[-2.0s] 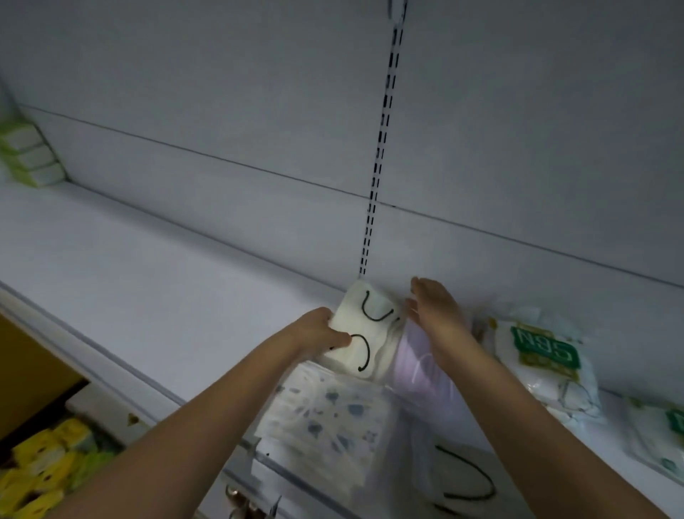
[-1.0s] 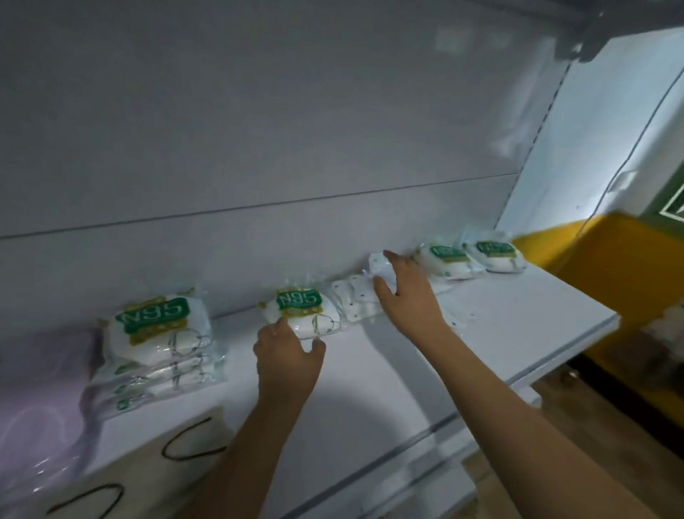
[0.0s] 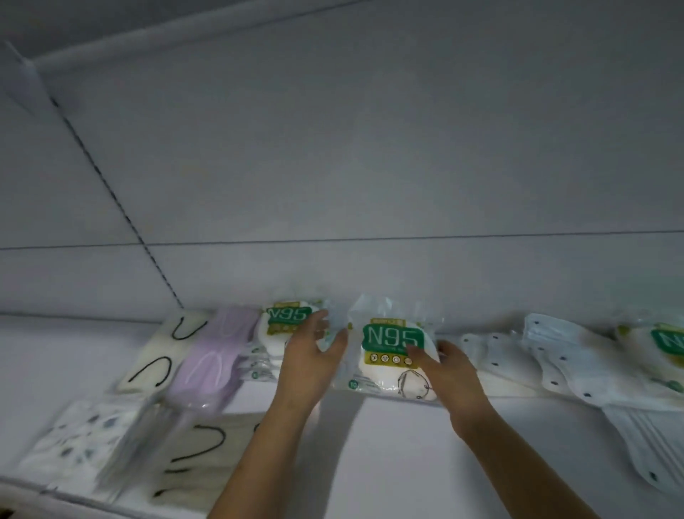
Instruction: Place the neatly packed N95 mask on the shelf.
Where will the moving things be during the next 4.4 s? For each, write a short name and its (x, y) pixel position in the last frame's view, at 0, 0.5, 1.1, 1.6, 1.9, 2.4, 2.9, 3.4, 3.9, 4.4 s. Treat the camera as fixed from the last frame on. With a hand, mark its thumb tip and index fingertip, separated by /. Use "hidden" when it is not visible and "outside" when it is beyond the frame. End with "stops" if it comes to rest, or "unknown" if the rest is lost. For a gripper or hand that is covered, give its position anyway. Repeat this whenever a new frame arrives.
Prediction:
N95 mask pack with green label: (390, 352) (372, 361) stops
N95 mask pack with green label: (660, 351) (660, 351) (660, 351) outside (602, 340) (363, 339) (377, 336) (377, 336) (377, 336) hidden
N95 mask pack with green label: outside outside outside outside outside outside outside outside (619, 315) (355, 321)
left hand: (346, 327)/(335, 314) (429, 349)/(430, 326) outside/(653, 365) outside/(661, 324) (568, 331)/(543, 315) (385, 378)/(378, 353) (615, 382)/(623, 369) outside (606, 314)/(566, 297) (379, 354)/(370, 330)
right hand: (410, 346)/(415, 348) (465, 289)/(484, 271) outside outside (639, 313)/(644, 308) (386, 311)/(394, 313) outside outside (669, 279)/(653, 278) (380, 288)/(384, 303)

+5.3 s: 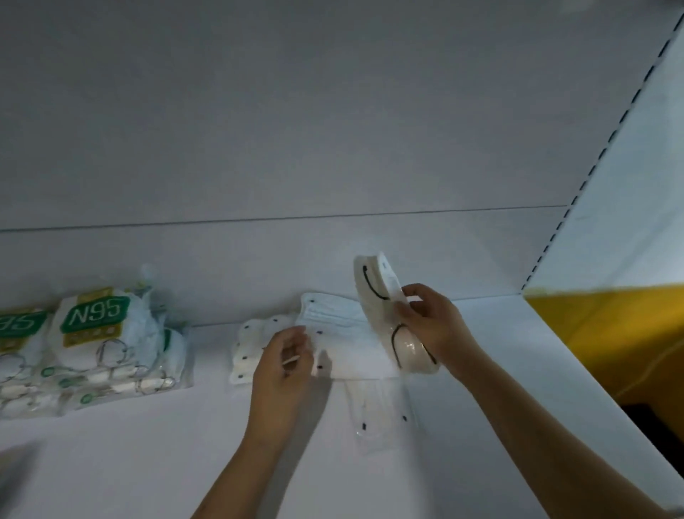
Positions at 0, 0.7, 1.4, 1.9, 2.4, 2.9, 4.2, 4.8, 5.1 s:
bunch of wrapped beige masks with black loops: (393, 316) (284, 379) (379, 372) (374, 371) (305, 397) (328, 369) (307, 428) (219, 451) (216, 430)
left hand: (308, 349)/(307, 330) (270, 382)/(277, 380) (348, 367)/(358, 358) (347, 381)/(352, 376) (291, 388)/(297, 384) (290, 357)/(300, 351) (291, 405)/(297, 404) (209, 439)/(212, 438) (209, 418)/(218, 403)
right hand: (396, 302)/(395, 302) (380, 338)/(380, 318) (371, 304)/(347, 316) (369, 296)/(347, 310) (357, 341)/(362, 311) (346, 339)/(354, 335) (343, 426)/(339, 430) (341, 330)/(339, 332) (336, 318)/(333, 324)

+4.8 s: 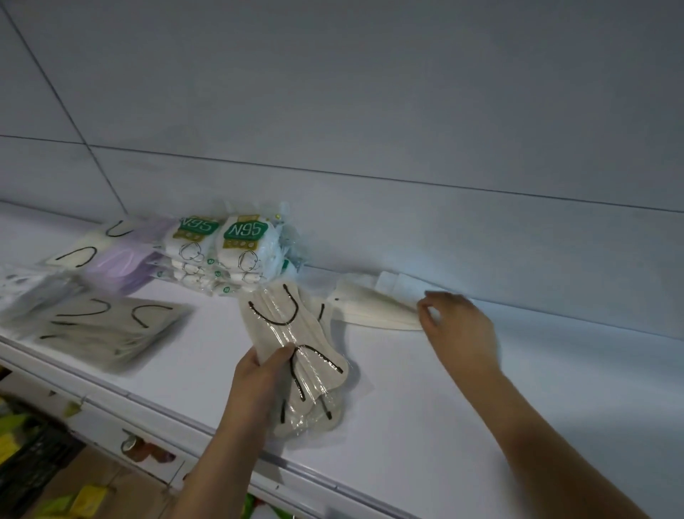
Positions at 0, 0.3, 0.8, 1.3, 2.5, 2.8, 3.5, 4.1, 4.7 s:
bunch of wrapped beige masks with black loops: (296, 351) (310, 341) (281, 322) (127, 307) (134, 325) stops
bunch of wrapped patterned white masks: (404, 289) (404, 289) (404, 289) (404, 289) (404, 289) (408, 298) (418, 328) (376, 329) (119, 285)
left hand: (292, 344)/(294, 345) (296, 327)/(305, 319) (260, 333)/(259, 308) (75, 299)/(84, 298) (351, 342)/(366, 331) (358, 313)/(370, 314) (375, 312)/(362, 294) (366, 363)/(372, 329) (70, 293)/(74, 283)
right hand: (427, 301)/(424, 304) (422, 280)/(417, 283) (251, 317)/(276, 273) (122, 303)/(125, 292) (414, 330)/(425, 306) (448, 303)/(464, 329) (434, 320)/(424, 313) (379, 314)/(382, 300) (148, 277)/(146, 280)

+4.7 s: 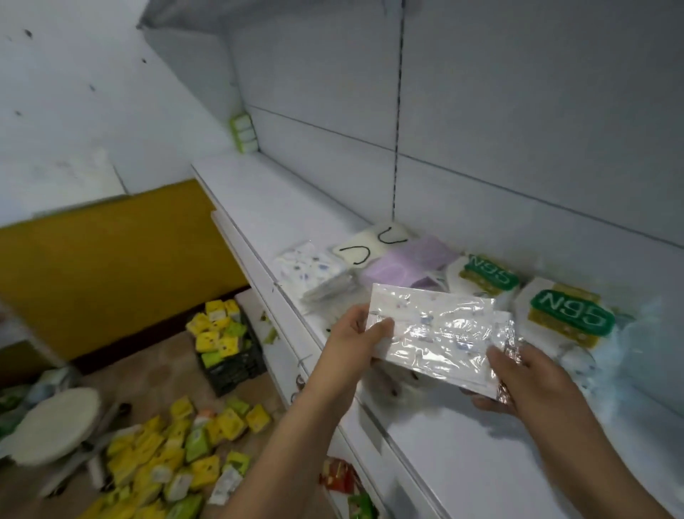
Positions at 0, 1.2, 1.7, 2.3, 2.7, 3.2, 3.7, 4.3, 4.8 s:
bunch of wrapped white masks with black loops: outside outside outside outside outside outside outside (647, 497) outside
left hand: (390, 322)/(394, 311) (538, 426)/(570, 410) outside outside outside outside outside (635, 488)/(634, 471) outside
right hand: (484, 350)/(476, 350) (675, 305)/outside outside unknown

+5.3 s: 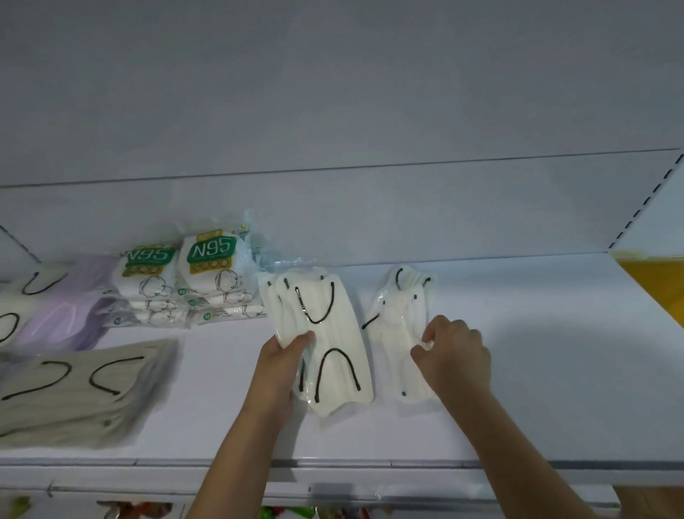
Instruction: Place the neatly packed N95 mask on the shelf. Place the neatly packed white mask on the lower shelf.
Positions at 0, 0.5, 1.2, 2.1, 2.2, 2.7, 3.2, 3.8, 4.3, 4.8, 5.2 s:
bunch of wrapped white masks with black loops: (321, 340) (327, 342) (323, 316) (153, 329) (79, 340) outside outside outside hidden hidden hidden
left hand: (311, 336)/(314, 328) (317, 341)/(317, 332) (331, 330)/(328, 313) (198, 374)/(199, 358) (112, 396)/(105, 384) outside outside outside outside outside (441, 466)/(438, 451)
right hand: (419, 344)/(427, 339) (377, 322)/(383, 307) (367, 355)/(350, 336) (182, 279)/(179, 263) (136, 288)/(135, 268) outside (7, 275)/(15, 279) outside (130, 380)/(191, 334) outside (503, 486)/(513, 470)

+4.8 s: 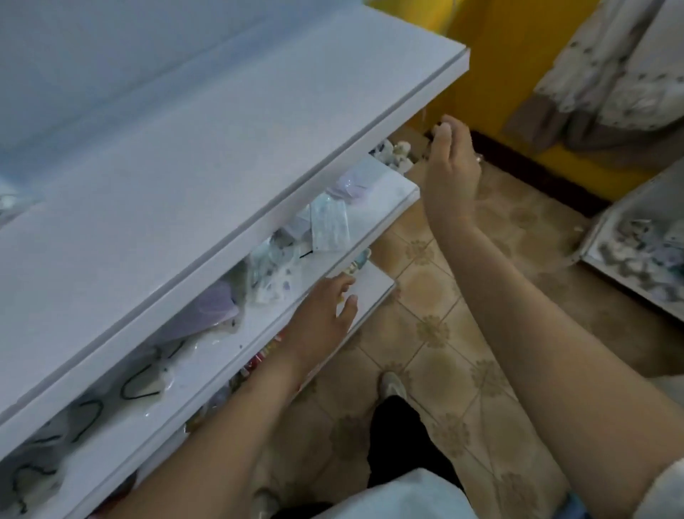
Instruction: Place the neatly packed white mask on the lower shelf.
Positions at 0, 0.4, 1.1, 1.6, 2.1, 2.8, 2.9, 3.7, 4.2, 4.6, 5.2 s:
bunch of wrapped patterned white masks: (329, 222) (329, 222) (309, 214) (354, 208) (379, 205) (371, 203) (368, 208) (381, 224) (400, 269) (106, 302) hidden
wrapped lilac mask: hidden (328, 185) (328, 185) (328, 185) (328, 185) (322, 180) (324, 183) (392, 186) (386, 318) hidden hidden
left hand: (353, 296)/(354, 281) (321, 244)/(313, 239) (305, 230)/(299, 220) (295, 222)/(292, 214) (298, 206)/(283, 196) (281, 181)/(283, 177) (279, 194)/(282, 185) (347, 226)/(352, 238) (373, 282)/(369, 272) (40, 352)/(24, 336) unknown
right hand: (450, 129)/(439, 123) (361, 220)/(361, 210) (344, 217)/(341, 215) (355, 213)/(355, 212) (377, 213)/(373, 205) (372, 211)/(366, 201) (368, 212)/(362, 201) (384, 222)/(374, 224) (409, 263)/(411, 267) (77, 291)/(85, 284) unknown

